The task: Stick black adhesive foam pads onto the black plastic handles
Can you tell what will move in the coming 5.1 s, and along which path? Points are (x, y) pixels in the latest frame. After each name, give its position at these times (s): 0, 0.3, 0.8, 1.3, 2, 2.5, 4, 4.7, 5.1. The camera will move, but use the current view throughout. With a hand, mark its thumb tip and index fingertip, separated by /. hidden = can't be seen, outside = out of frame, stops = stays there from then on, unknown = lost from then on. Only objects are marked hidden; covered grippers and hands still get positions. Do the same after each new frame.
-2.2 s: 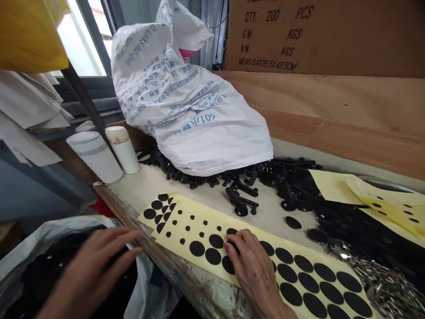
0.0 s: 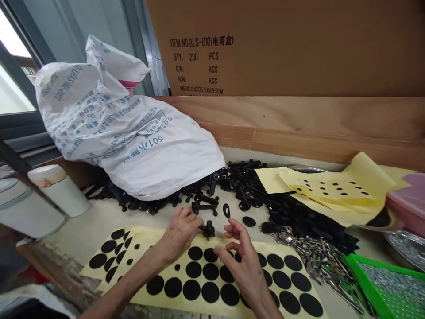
black plastic handle: (203, 228) (207, 239) (189, 241) stops
round black foam pad: (226, 211) (231, 210) (218, 236) (198, 256) (199, 254) (199, 254) (203, 256) (203, 253) (197, 255)
left hand: (200, 225)/(204, 228) (203, 238)/(203, 222) (190, 239)/(197, 241) (191, 241)/(193, 245) stops
right hand: (219, 244)/(228, 220) (215, 244)/(229, 219) (222, 242)/(225, 249) (206, 254)/(208, 270) (205, 253)/(208, 268) (206, 252)/(209, 267) (209, 253)/(214, 272) (209, 250)/(213, 267) (204, 251)/(206, 267)

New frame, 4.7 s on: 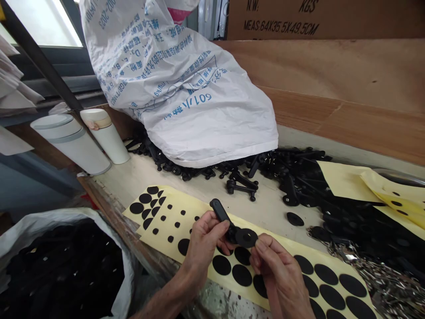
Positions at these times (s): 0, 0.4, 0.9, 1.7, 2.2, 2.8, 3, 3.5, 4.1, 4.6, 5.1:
round black foam pad: (246, 237) (238, 237) stops
right hand: (255, 237)/(257, 257) (247, 236)/(246, 252) (246, 236)/(246, 251) (248, 238)/(250, 257) (247, 236)/(247, 252) (245, 235)/(245, 251) stops

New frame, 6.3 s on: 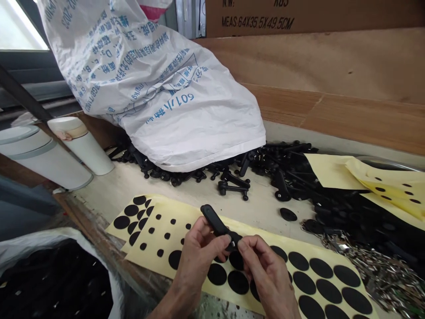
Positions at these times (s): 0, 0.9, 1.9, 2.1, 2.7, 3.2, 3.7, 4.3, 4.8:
black plastic handle: (218, 226) (226, 236) hidden hidden hidden hidden hidden hidden hidden
black plastic handle: (233, 189) (233, 189) (233, 189) (233, 189) (233, 189) (233, 189) (233, 189) (239, 196) (254, 237)
round black foam pad: (232, 242) (235, 252) hidden hidden hidden hidden hidden hidden hidden
round black foam pad: (175, 260) (175, 260) (175, 260) (175, 260) (175, 260) (163, 281) (207, 252) (288, 207) (289, 201)
left hand: (231, 233)/(225, 229) (233, 240)/(233, 237) unknown
right hand: (243, 240)/(240, 255) (243, 244)/(242, 247) (236, 259)/(224, 254) (208, 267)/(201, 265) (187, 262)/(180, 257) (176, 278)/(174, 285) (219, 256)/(221, 269) (288, 233)/(290, 221) (259, 243)/(279, 210)

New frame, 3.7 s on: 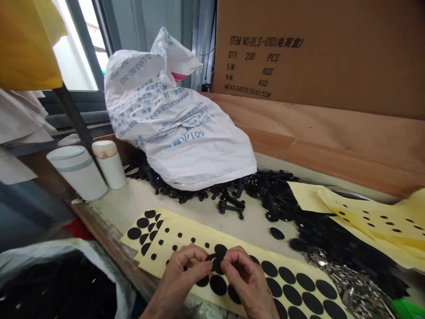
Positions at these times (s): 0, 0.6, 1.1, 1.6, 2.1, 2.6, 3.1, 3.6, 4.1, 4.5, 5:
black plastic handle: (231, 208) (238, 214) (251, 248) (229, 239) stops
round black foam pad: (214, 257) (276, 223) (276, 218) (265, 236) (240, 252) stops
left hand: (210, 259)/(208, 271) (243, 218)/(242, 222) (264, 270)/(263, 253) (233, 244)/(237, 237) stops
right hand: (225, 260)/(226, 271) (276, 242)/(278, 235) (255, 249)/(270, 226) (273, 244)/(271, 250) (251, 251)/(248, 267) (247, 250)/(246, 266) stops

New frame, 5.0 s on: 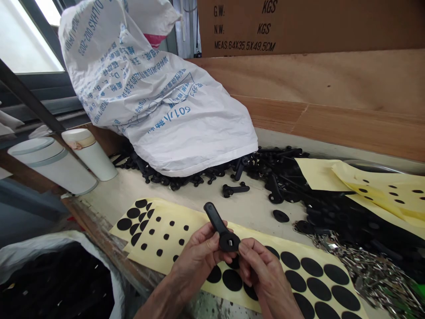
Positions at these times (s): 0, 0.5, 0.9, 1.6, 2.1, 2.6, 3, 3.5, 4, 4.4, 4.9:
round black foam pad: (230, 242) (230, 242) (230, 241) (230, 242) (229, 242) (231, 243) (229, 247) (225, 251) hidden hidden hidden
round black foam pad: (189, 269) (189, 269) (189, 269) (189, 269) (189, 269) (189, 269) (189, 269) (189, 269) (189, 269) (185, 267) (180, 276)
left hand: (223, 234)/(228, 224) (223, 232)/(228, 224) (223, 233)/(228, 224) (223, 233)/(228, 223) (223, 234)/(229, 225) (228, 241)/(226, 226) (228, 240)/(230, 231) (224, 239)/(227, 232) unknown
right hand: (239, 240)/(238, 257) (239, 239)/(238, 258) (239, 240)/(238, 257) (240, 240)/(239, 258) (239, 242)/(238, 257) (243, 246)/(236, 254) (247, 247)/(241, 243) (232, 241)/(226, 248) (209, 255)/(204, 251) (201, 265)/(197, 273) (198, 276)/(194, 286)

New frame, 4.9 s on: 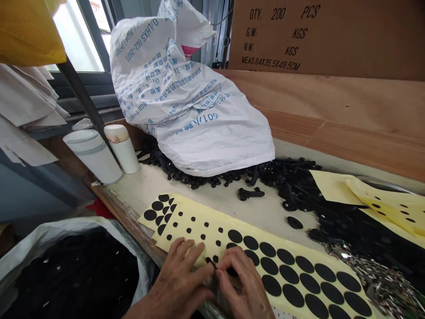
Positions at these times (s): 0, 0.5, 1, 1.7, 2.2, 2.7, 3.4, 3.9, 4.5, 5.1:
black plastic handle: (251, 194) (251, 194) (251, 192) (250, 229) (236, 226) stops
round black foam pad: (211, 263) (233, 250) (293, 224) (269, 234) (252, 241) (246, 241) (248, 240) (263, 244) (248, 240) (256, 236)
left hand: (205, 287)/(212, 266) (222, 249)/(223, 258) (257, 200)/(259, 194) (247, 239)/(247, 239) (236, 227)/(245, 226) (235, 228)/(242, 225) (239, 227)/(244, 226) stops
right hand: (224, 266)/(222, 274) (243, 250)/(240, 252) (301, 233)/(297, 240) unknown

